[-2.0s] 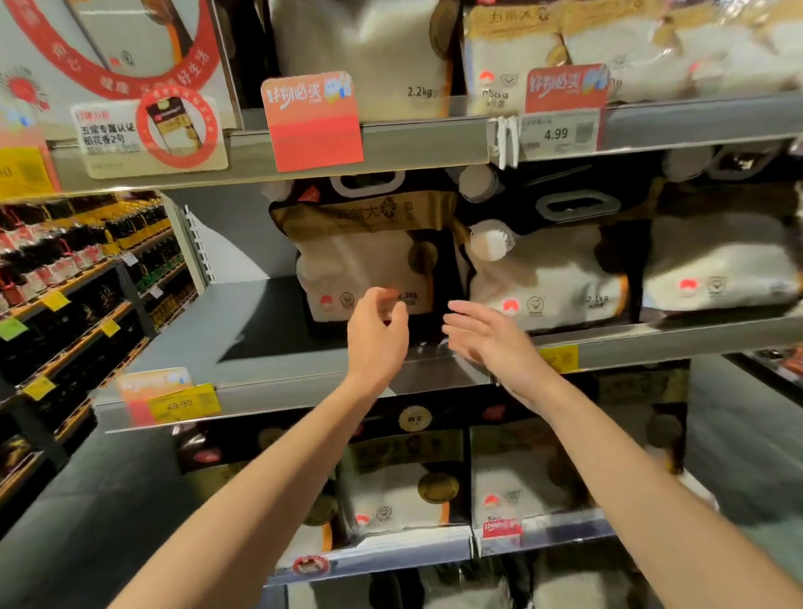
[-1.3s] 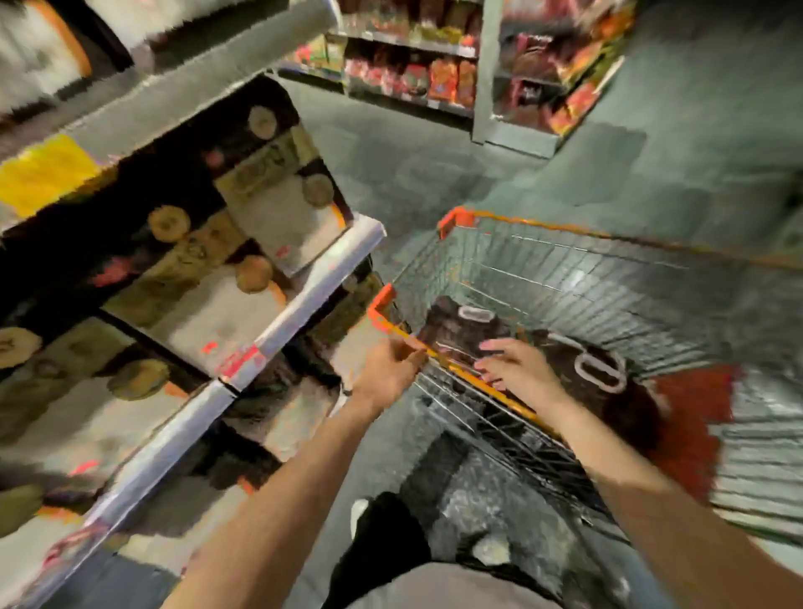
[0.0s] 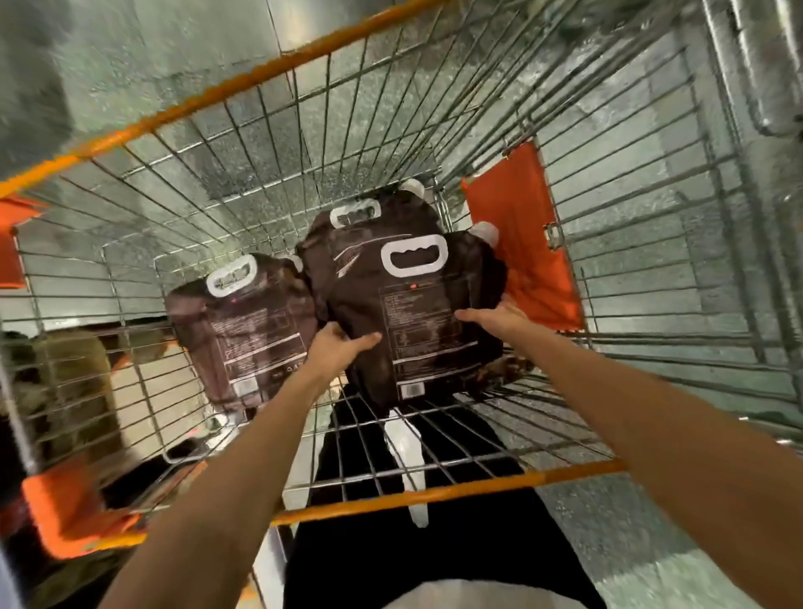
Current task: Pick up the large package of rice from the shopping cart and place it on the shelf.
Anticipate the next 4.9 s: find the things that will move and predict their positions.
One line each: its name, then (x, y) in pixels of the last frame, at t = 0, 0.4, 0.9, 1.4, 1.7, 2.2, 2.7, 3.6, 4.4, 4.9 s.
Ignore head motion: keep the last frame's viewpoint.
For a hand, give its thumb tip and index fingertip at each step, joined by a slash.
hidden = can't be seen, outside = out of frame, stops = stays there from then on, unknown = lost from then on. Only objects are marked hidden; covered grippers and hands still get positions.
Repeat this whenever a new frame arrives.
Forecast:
brown and gold rice bag with white handle: (417, 320) (419, 320) (421, 316) (348, 304) (346, 306) (333, 308) (160, 335) (317, 303) (306, 297) (257, 303)
left hand: (377, 338)/(360, 336) (381, 336)/(370, 331) (386, 329)/(380, 327) (299, 309)/(299, 313) (305, 311)/(313, 328) (323, 356)/(323, 357) (170, 359)/(150, 348) (295, 326)/(291, 331) (274, 318)/(295, 342) (238, 324)/(269, 356)
right hand: (450, 307)/(485, 290) (451, 313)/(474, 287) (456, 298)/(468, 295) (387, 273)/(399, 274) (389, 281)/(400, 278) (387, 285)/(397, 287) (230, 294)/(267, 294) (355, 310)/(372, 310) (335, 329)/(345, 295) (303, 339)/(305, 300)

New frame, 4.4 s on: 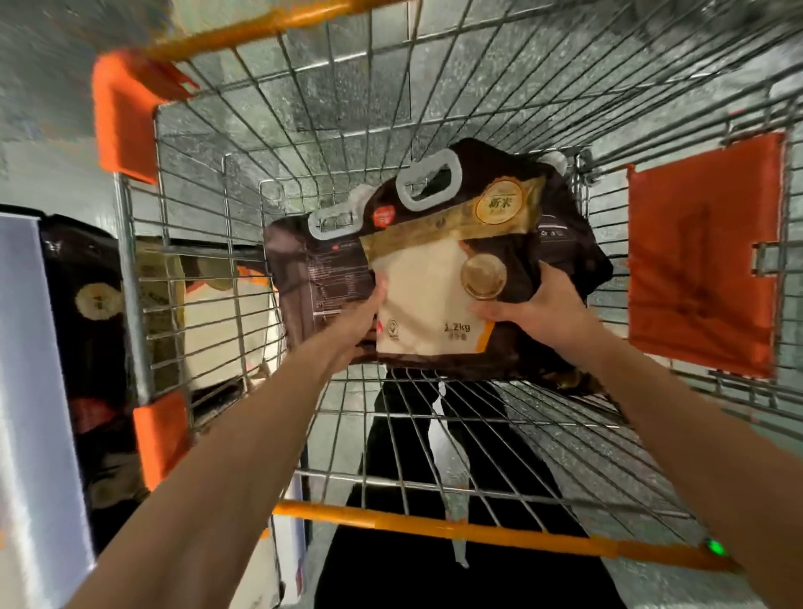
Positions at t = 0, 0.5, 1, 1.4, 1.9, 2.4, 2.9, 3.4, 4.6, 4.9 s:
brown and gold rice bag with white handle: (449, 266) (430, 263) (464, 333) hidden hidden hidden hidden hidden hidden hidden
left hand: (388, 280)/(397, 310) (372, 281)/(386, 323) (335, 452)/(379, 336) unknown
right hand: (473, 311)/(493, 274) (468, 321)/(488, 276) (613, 413)/(602, 304) unknown

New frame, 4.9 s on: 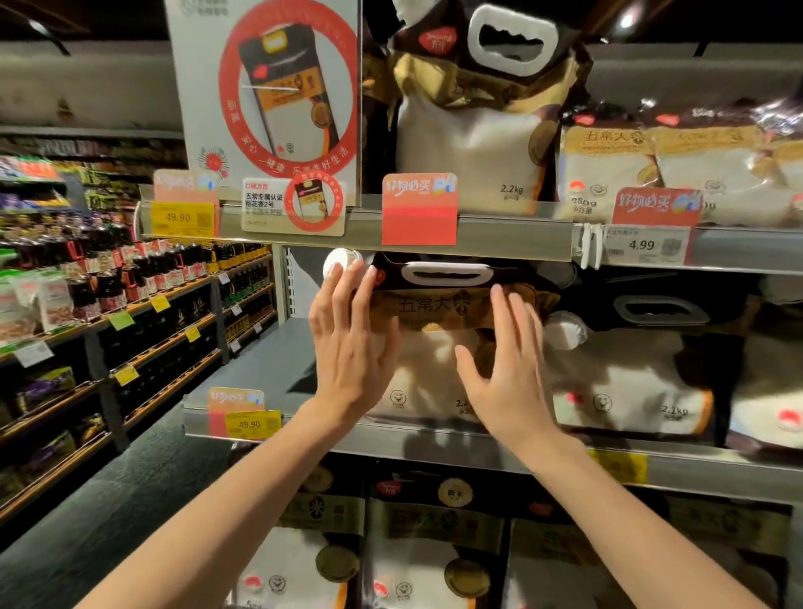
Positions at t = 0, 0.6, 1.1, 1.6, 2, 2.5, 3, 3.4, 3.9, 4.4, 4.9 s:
left hand: (391, 313)/(368, 267) (395, 312)/(379, 268) (415, 347)/(393, 336) (421, 348)/(401, 348) (550, 539)/(553, 537) outside outside outside outside outside outside
right hand: (459, 344)/(497, 285) (440, 352)/(476, 350) (448, 361)/(474, 336) (480, 366)/(480, 353) (642, 552)/(628, 530) outside unknown

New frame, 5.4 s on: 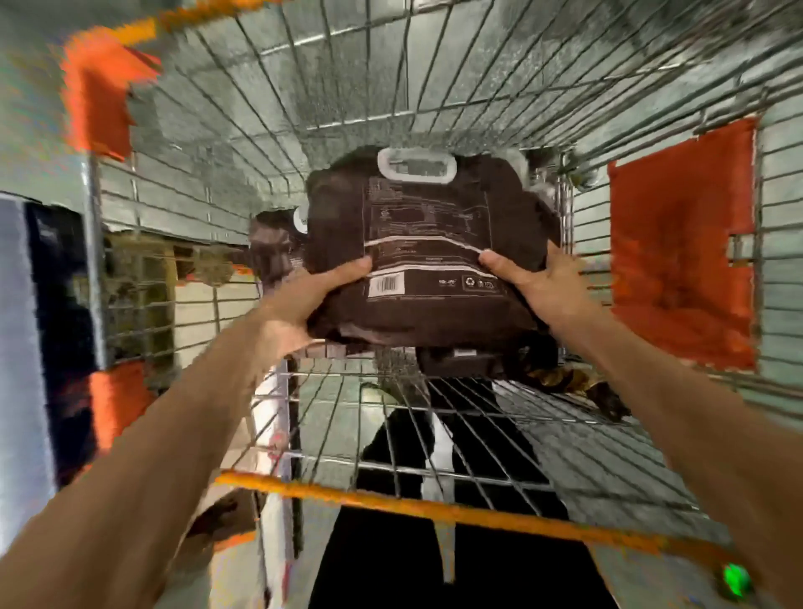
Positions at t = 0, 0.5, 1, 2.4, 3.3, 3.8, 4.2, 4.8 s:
brown and gold rice bag with white handle: (427, 251) (284, 282) (404, 303) (410, 259) hidden hidden hidden hidden
left hand: (371, 267)/(372, 275) (268, 327)/(245, 299) (396, 291)/(397, 276) (375, 290)/(353, 299) unknown
right hand: (486, 256)/(500, 246) (369, 298)/(366, 316) (462, 291)/(421, 323) (465, 257)/(456, 257) unknown

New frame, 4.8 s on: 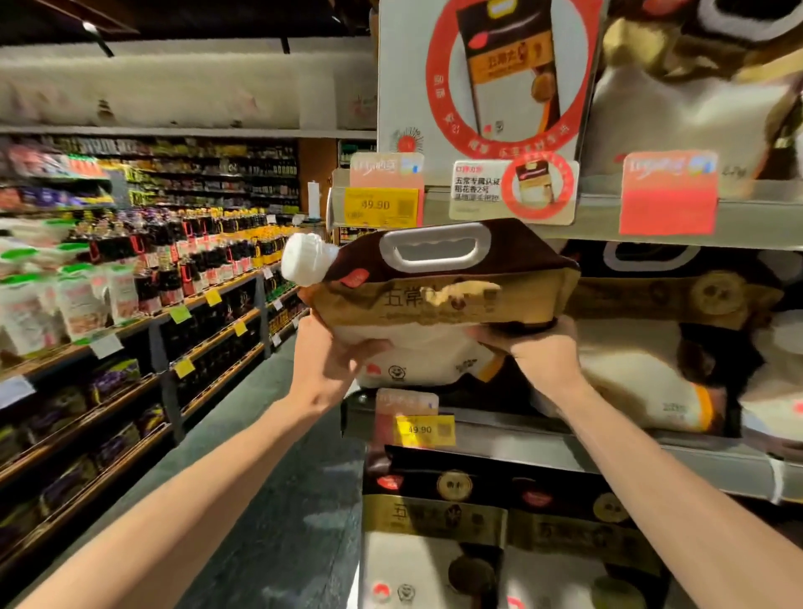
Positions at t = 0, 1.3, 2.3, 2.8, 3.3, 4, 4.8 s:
brown and gold rice bag with white handle: (433, 305) (399, 286) (432, 284) (431, 283) (432, 287) stops
left hand: (393, 339)/(362, 279) (390, 308)/(361, 287) (414, 326)/(393, 291) (405, 275)/(401, 281) (406, 280)/(391, 282) (413, 314)/(419, 279) (496, 410)/(509, 396)
right hand: (490, 338)/(497, 310) (441, 265)/(460, 258) (443, 322)/(499, 278) (436, 319)/(471, 262) (441, 323)/(465, 270) (451, 320)/(466, 276) (568, 426)/(568, 410)

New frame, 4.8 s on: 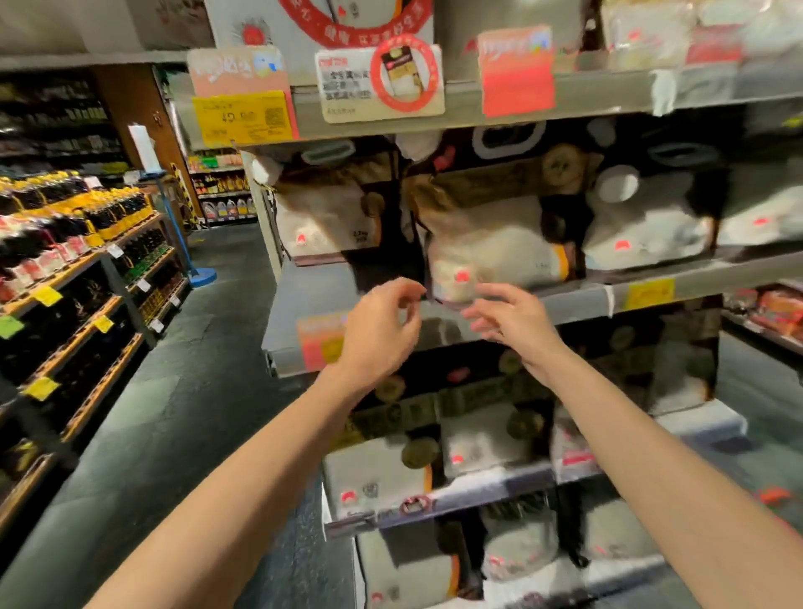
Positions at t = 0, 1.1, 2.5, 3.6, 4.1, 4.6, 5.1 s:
left hand: (415, 309)/(423, 294) outside outside outside outside outside outside
right hand: (475, 305)/(473, 293) outside outside outside outside outside outside

